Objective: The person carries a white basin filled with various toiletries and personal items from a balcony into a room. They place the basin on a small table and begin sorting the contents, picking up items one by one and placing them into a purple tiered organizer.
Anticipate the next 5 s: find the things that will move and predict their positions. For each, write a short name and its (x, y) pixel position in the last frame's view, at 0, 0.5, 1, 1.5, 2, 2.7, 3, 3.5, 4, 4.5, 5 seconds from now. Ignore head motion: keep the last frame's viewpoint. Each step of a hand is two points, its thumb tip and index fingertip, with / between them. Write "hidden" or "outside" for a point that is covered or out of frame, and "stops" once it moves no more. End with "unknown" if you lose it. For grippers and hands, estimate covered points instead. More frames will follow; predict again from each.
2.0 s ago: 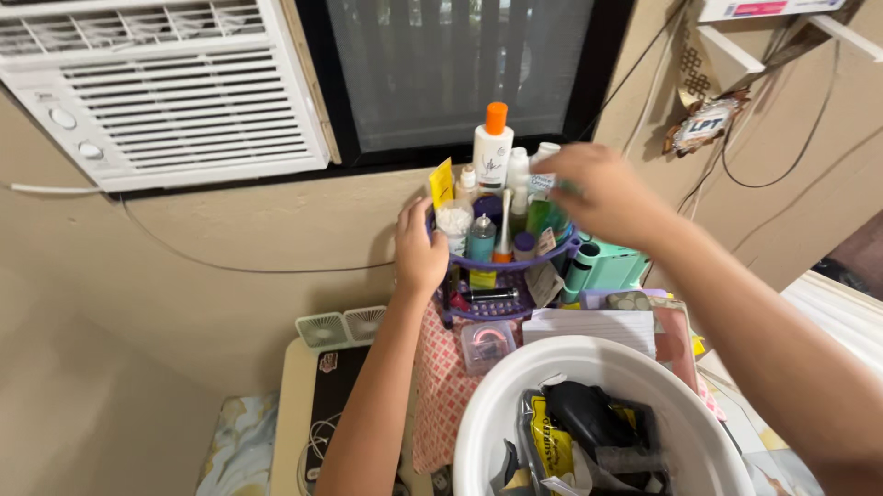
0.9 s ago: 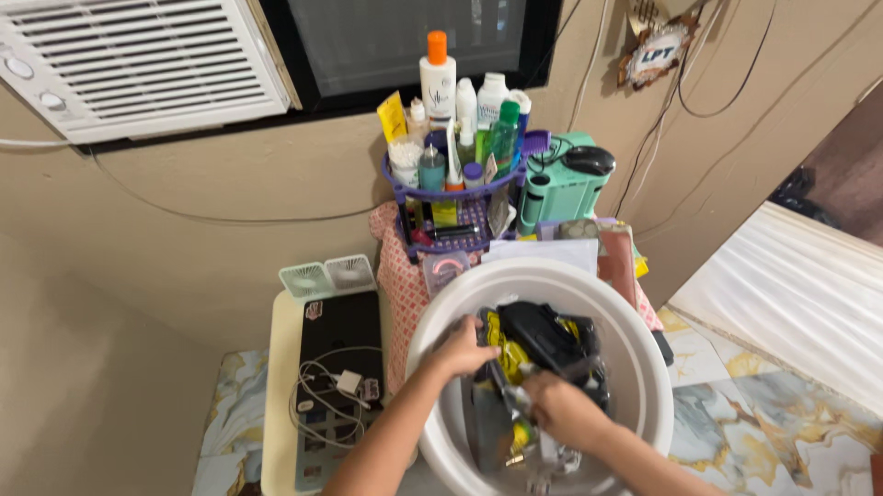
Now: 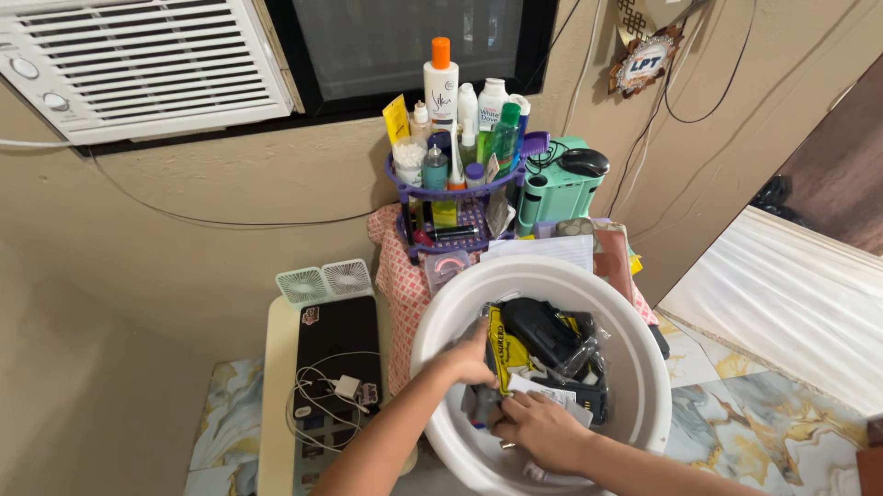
small yellow bottle: hidden hidden hidden (540, 304) (494, 226) (437, 220) (429, 223) stops
slim clear vial with gold tip: hidden hidden (543, 350) (501, 300) (469, 295) (424, 274) (415, 267) (443, 258) (455, 214) hidden hidden
left hand: (496, 385)/(479, 312) (477, 325)/(490, 306) (494, 326)/(496, 300) (509, 318)/(504, 304) (472, 314)/(464, 298) (434, 289)/(432, 281) (428, 280)/(430, 275) (446, 273)/(432, 254) (440, 277)/(434, 262) (435, 277)/(432, 266) (471, 304)/(473, 292)
right hand: (517, 441)/(498, 434) (508, 435)/(499, 425) (536, 321)/(537, 320) (525, 269)/(517, 285) (505, 214)/(511, 215) (441, 215)/(449, 215) (434, 224)/(433, 225) (455, 241)/(450, 244) (469, 207)/(469, 206) (450, 207)/(448, 208) (496, 232)/(492, 225)

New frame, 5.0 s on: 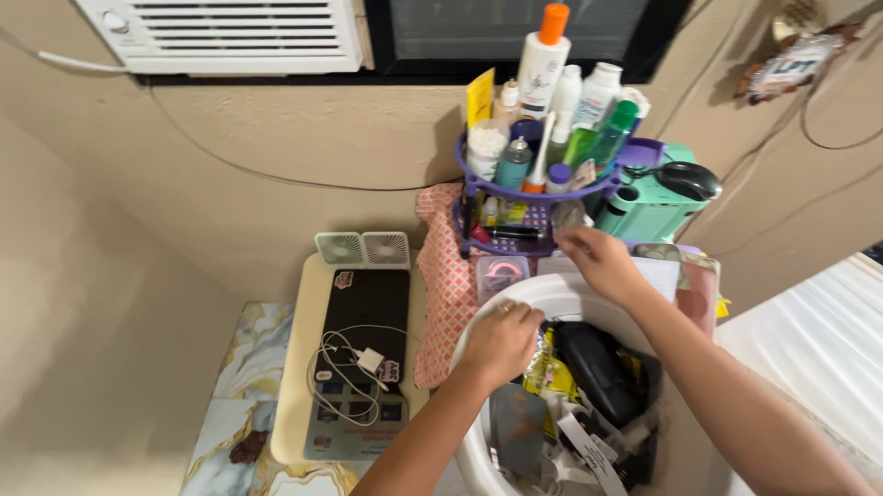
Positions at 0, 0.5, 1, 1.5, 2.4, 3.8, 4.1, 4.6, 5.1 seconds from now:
black glasses case: (600, 371) (594, 371) (598, 353) (607, 376) (603, 431) (585, 312) (580, 321) (622, 394) (616, 406)
left hand: (530, 332)/(535, 318) (529, 383)/(543, 348) (581, 368)/(571, 331) (574, 355)/(578, 317) (610, 362)/(614, 355) (533, 264)/(584, 272) (516, 264)/(571, 273) (587, 322)/(619, 330) (535, 302)/(610, 326)
right hand: (570, 250)/(566, 240) (588, 418)/(622, 347) (612, 383)/(614, 361) (645, 329)/(626, 298) (642, 368)/(635, 356) (641, 365)/(632, 333) (616, 368)/(611, 366) (656, 359)/(666, 356) (654, 402)/(658, 395)

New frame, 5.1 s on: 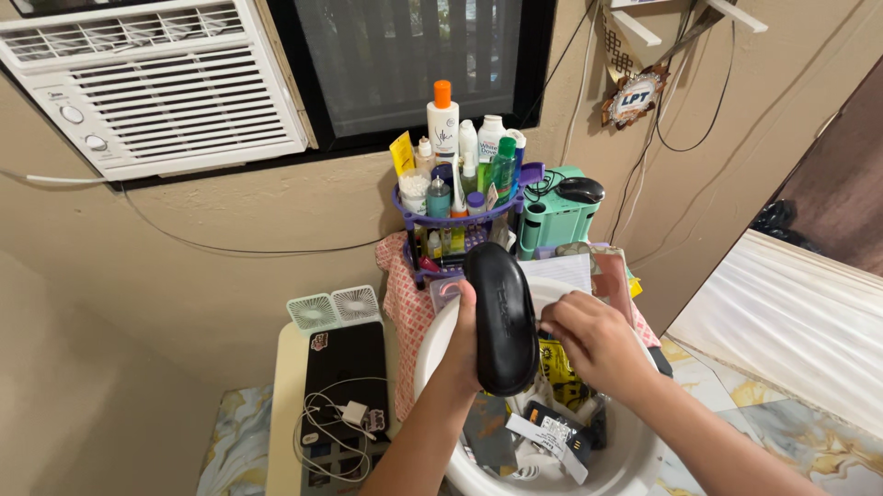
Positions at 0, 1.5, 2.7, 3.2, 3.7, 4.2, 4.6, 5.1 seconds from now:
black glasses case: (501, 318) (489, 241) stops
dark cosmetic tube: hidden hidden hidden (494, 341) (511, 360) (504, 368) (507, 370) (500, 375)
silver foil packet: (493, 367) (493, 367) (506, 343) (513, 342) (524, 336) (506, 327) (513, 343) (504, 346)
left hand: (456, 281)/(517, 290) (463, 320)/(472, 310) (507, 347)/(500, 331) (502, 351)/(501, 325) (510, 344)/(498, 333) (512, 336)/(498, 345) (513, 341)/(496, 341) (495, 346)/(490, 330)
right hand: (547, 328)/(549, 322) (489, 245)/(509, 225) (519, 366)/(521, 351) (564, 345)/(551, 339) (556, 346)/(558, 353) (542, 352)/(542, 359) (532, 354)/(531, 358) (502, 249)/(501, 248)

